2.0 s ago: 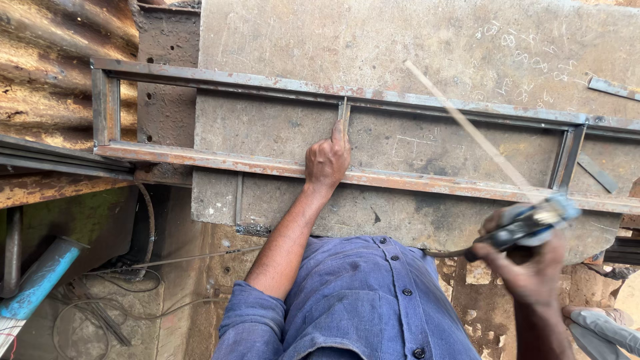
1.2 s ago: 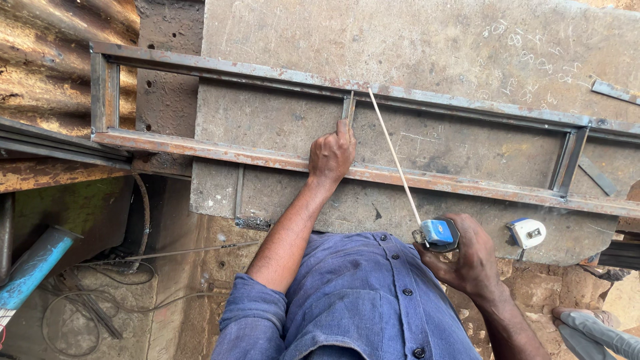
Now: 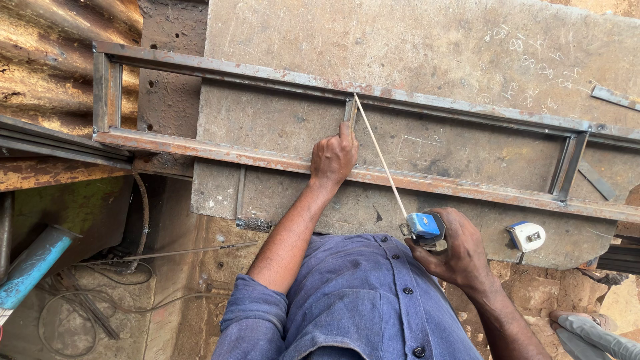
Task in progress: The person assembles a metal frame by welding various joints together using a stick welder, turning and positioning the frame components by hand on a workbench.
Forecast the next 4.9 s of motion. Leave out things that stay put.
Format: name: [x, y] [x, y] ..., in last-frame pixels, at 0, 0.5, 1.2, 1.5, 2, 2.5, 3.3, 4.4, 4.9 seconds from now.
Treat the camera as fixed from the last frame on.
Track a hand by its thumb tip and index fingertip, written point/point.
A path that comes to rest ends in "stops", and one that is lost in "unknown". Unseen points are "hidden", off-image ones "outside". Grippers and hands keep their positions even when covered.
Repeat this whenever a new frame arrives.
blue and black electrode holder with welding rod: [424, 227] [425, 226] [427, 223] [427, 223] [440, 226] [542, 232] [555, 234] [507, 252] [485, 251]
left hand: [351, 134]/[346, 130] [351, 137]/[346, 128] [354, 141]/[344, 125] [350, 135]/[347, 133] [352, 135]/[347, 131] [330, 145]/[327, 143] [340, 164]/[333, 167] [347, 128]/[332, 120] [346, 128]/[331, 120]
right hand: [409, 243]/[424, 213] [410, 241]/[426, 212] [409, 239]/[428, 209] [409, 238]/[427, 208] [417, 239]/[436, 212] [498, 247]/[519, 233] [510, 248]/[536, 230] [480, 283]/[493, 239] [463, 278]/[478, 236]

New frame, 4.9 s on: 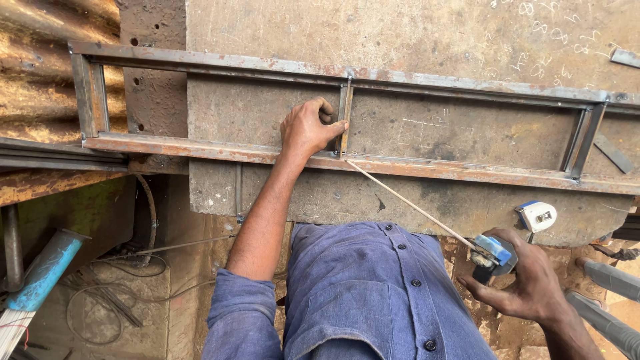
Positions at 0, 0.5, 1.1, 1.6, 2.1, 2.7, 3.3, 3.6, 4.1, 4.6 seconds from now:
blue and black electrode holder with welding rod: [492, 256] [486, 250] [486, 247] [483, 245] [484, 245] [479, 246] [498, 229] [474, 225] [460, 219] [462, 215]
left hand: [346, 127]/[330, 118] [347, 129]/[323, 111] [348, 128]/[315, 94] [338, 118]/[322, 97] [343, 131]/[318, 118] [344, 129]/[319, 106] [344, 125]/[316, 112] [344, 124]/[314, 115] [313, 108]/[304, 116] [311, 107]/[303, 114]
right hand: [469, 284]/[485, 240] [464, 278]/[478, 231] [462, 277]/[477, 229] [461, 273]/[473, 228] [462, 272]/[473, 227] [454, 271]/[468, 229] [464, 245]/[480, 231] [443, 237]/[459, 221] [436, 230]/[447, 209] [440, 228]/[451, 206]

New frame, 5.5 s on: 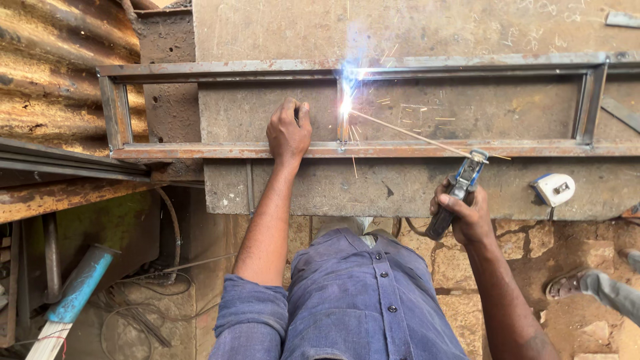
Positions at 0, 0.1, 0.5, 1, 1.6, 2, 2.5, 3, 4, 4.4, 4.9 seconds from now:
blue and black electrode holder with welding rod: [460, 188] [459, 188] [459, 187] [461, 187] [446, 165] [447, 162] [446, 163] [443, 168] [485, 167] stops
left hand: [305, 105]/[299, 111] [304, 105]/[298, 111] [303, 106]/[297, 111] [302, 105]/[295, 112] [301, 106]/[296, 113] [303, 106]/[297, 113] [304, 107]/[297, 115] [302, 110]/[296, 117] [300, 116]/[293, 123] [299, 118]/[283, 112] [296, 126]/[268, 106]
right hand: [444, 198]/[445, 184] [443, 197]/[445, 183] [442, 196]/[446, 181] [441, 195]/[449, 177] [431, 169]/[434, 157] [439, 166]/[435, 155] [438, 167]/[433, 157] [437, 169]/[431, 159] [486, 175]/[468, 168] [486, 167]/[466, 163] [482, 166]/[463, 164]

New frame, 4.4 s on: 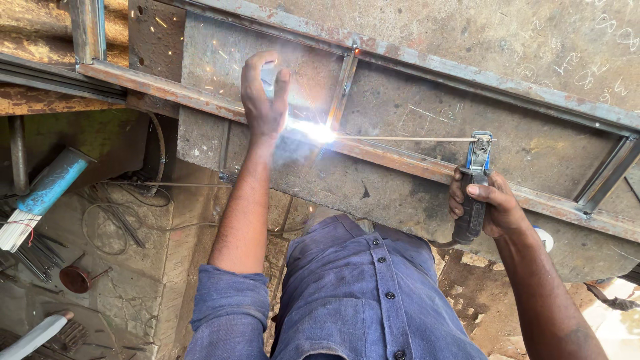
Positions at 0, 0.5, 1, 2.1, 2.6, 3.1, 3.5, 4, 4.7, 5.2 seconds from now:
blue and black electrode holder with welding rod: [474, 184] [474, 183] [475, 184] [541, 211] outside outside outside outside outside outside
left hand: [286, 70]/[273, 57] [276, 79]/[255, 44] [277, 78]/[256, 44] [267, 65]/[252, 30] [305, 29]/[297, 3] [518, 158]/[515, 142] outside outside outside outside
right hand: [474, 189]/[458, 177] [472, 187]/[455, 176] [473, 189]/[459, 177] [542, 224]/[524, 208] outside outside outside outside outside outside

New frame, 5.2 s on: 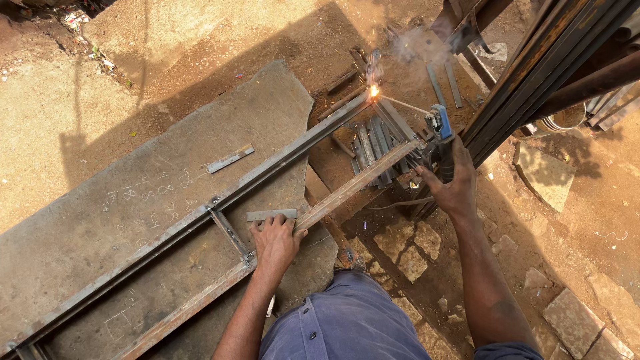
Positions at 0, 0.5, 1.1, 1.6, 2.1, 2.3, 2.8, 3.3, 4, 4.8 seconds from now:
blue and black electrode holder with welding rod: [440, 140] [440, 137] [447, 135] [447, 133] [445, 134] [446, 137] [477, 189] [472, 200] stops
left hand: [306, 233]/[292, 224] [279, 190]/[260, 163] [259, 180]/[253, 168] [260, 180]/[254, 168] [257, 181]/[253, 169] [289, 183]/[275, 157] [334, 202]/[324, 195] stops
right hand: [419, 171]/[453, 132] [420, 166]/[451, 129] [424, 165]/[459, 129] [424, 163]/[459, 125] [423, 166]/[457, 127] [423, 167]/[458, 130] [448, 215]/[491, 182] [445, 226]/[489, 192] stops

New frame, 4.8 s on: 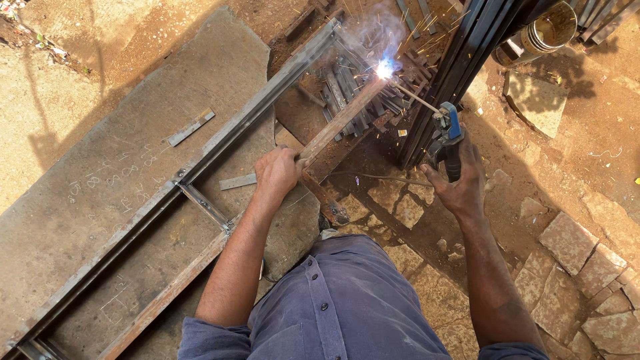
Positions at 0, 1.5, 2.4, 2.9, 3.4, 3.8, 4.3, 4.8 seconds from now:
blue and black electrode holder with welding rod: [447, 138] [446, 130] [494, 168] [320, 239] [136, 358] outside outside outside
left hand: [307, 163]/[297, 160] [307, 164]/[296, 163] [202, 231]/[193, 221] outside outside outside outside outside
right hand: [422, 170]/[461, 125] [422, 164]/[459, 120] [475, 178]/[487, 159] [313, 209]/[295, 214] unknown

